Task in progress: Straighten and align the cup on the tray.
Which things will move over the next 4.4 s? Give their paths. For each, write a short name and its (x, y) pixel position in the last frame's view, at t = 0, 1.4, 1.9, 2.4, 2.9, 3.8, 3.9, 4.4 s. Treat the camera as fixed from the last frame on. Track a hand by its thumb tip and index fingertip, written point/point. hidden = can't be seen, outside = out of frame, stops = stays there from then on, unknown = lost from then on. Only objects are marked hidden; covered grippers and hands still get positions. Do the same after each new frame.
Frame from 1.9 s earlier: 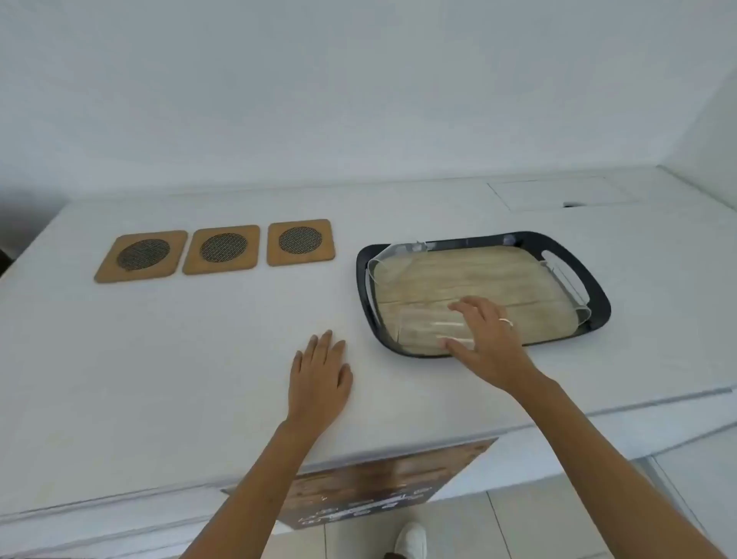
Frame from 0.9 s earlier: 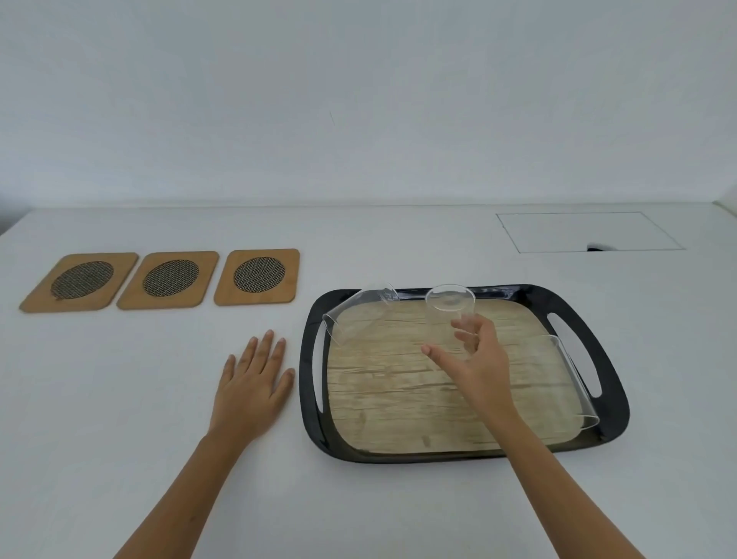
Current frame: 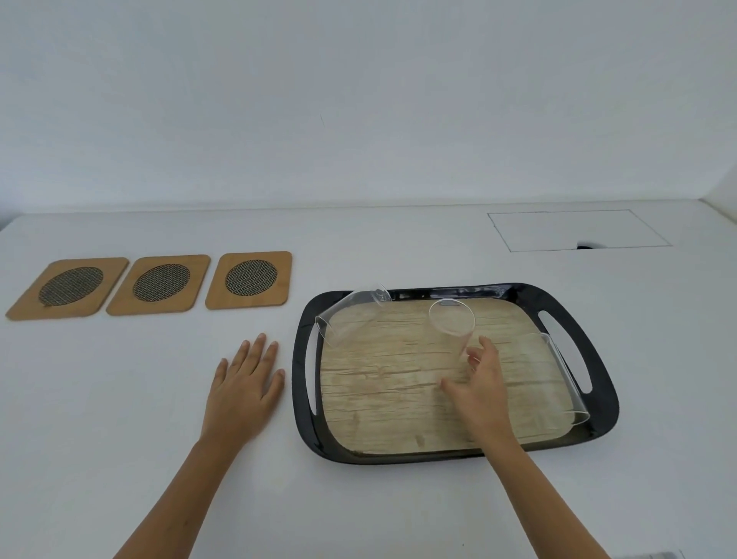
clear drinking glass: (352, 313) (352, 313) (352, 313) (352, 313) (360, 308) (367, 330) stops
clear drinking glass: (556, 382) (529, 323) stops
left hand: (278, 371)/(271, 340) (275, 371)/(270, 344) (274, 373)/(272, 345) (298, 316)/(294, 298) (369, 327)/(351, 301) (389, 353)/(366, 319) (390, 355)/(367, 323) (381, 338)/(338, 296)
right hand: (443, 379)/(473, 339) (493, 334)/(537, 322) (493, 339)/(542, 323) (506, 386)/(512, 384) (481, 400)/(484, 401) stops

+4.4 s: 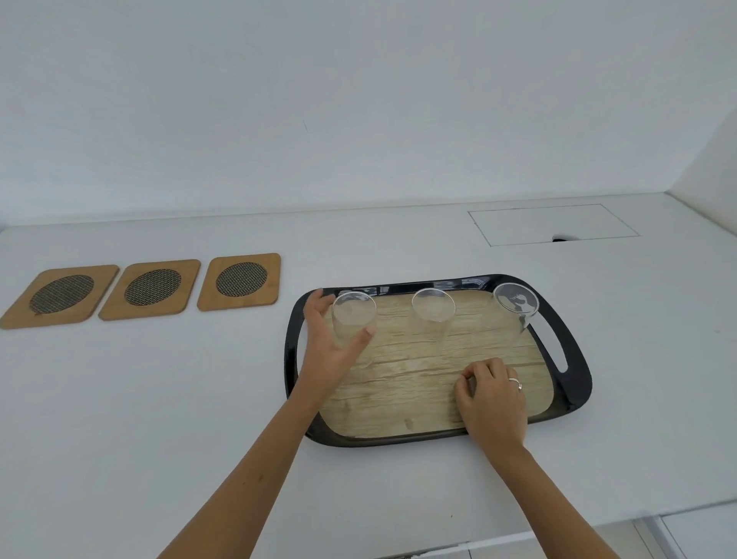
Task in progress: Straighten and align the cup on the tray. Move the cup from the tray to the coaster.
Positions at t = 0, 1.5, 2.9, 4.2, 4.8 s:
clear drinking glass: (432, 319) (443, 255) (235, 253) stops
clear drinking glass: (355, 322) (364, 321) (364, 321) (337, 311) (113, 305)
left hand: (368, 327)/(326, 290) (232, 385)/(231, 355) (103, 372)/(117, 347) (98, 379)/(106, 352) (118, 337)/(105, 283)
right hand: (465, 384)/(469, 385) (401, 270)/(443, 254) (203, 268)/(237, 252) (304, 306)/(332, 277) (52, 321)/(103, 259)

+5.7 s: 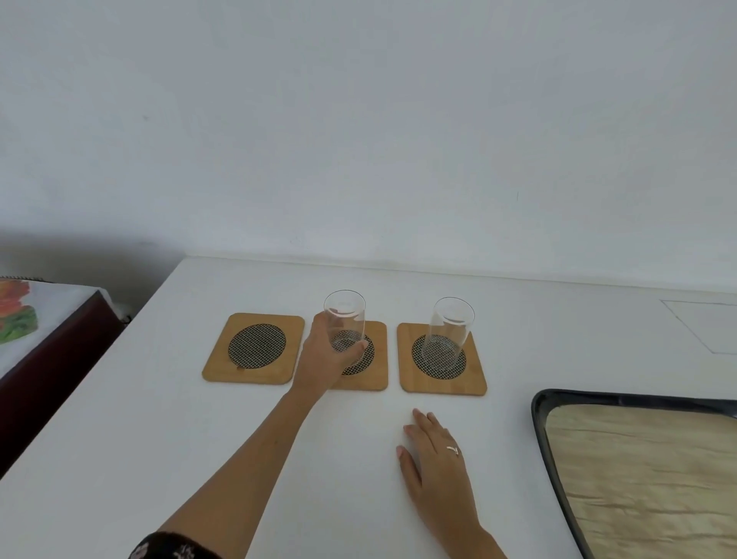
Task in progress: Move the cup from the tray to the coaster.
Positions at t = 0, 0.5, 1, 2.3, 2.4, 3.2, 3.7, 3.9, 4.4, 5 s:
clear drinking glass: hidden hidden hidden outside outside (448, 414) (261, 426) (251, 398) (243, 321) (247, 319)
left hand: (368, 343)/(342, 318) (371, 344)/(342, 318) (350, 370)/(322, 351) (466, 470)/(454, 431) (461, 466)/(453, 432) (438, 532)/(382, 423) (299, 457)/(259, 396) (277, 417)/(244, 368) (269, 339)/(242, 318) (276, 339)/(243, 312)
right hand: (404, 459)/(406, 437) (404, 460)/(407, 437) (411, 459)/(411, 438) outside outside (418, 447)/(429, 376) (210, 459)/(234, 382) (247, 422)/(269, 384) (321, 457)/(315, 442) (318, 450)/(316, 440)

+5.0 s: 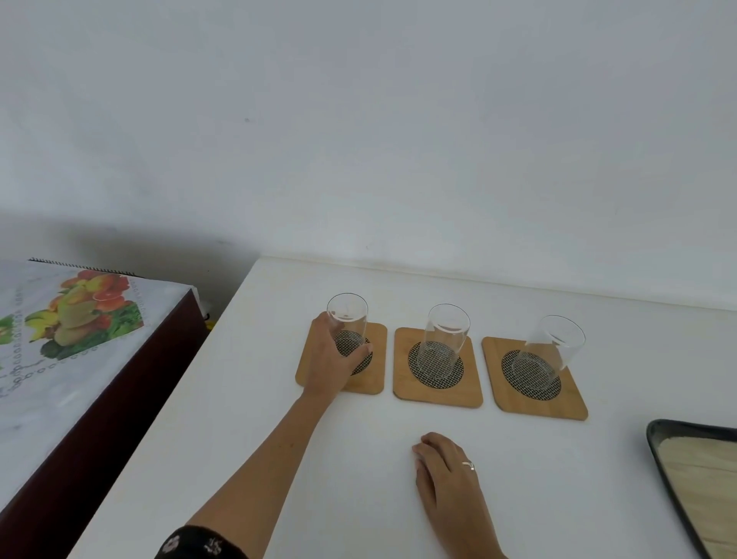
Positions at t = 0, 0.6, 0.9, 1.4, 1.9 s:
left hand: (373, 349)/(340, 320) (382, 464)/(380, 426) (413, 500)/(402, 452) outside/(423, 512) outside/(422, 497)
right hand: (424, 467)/(419, 456) (460, 487)/(455, 471) (518, 520)/(523, 492) outside/(597, 531) outside/(620, 527)

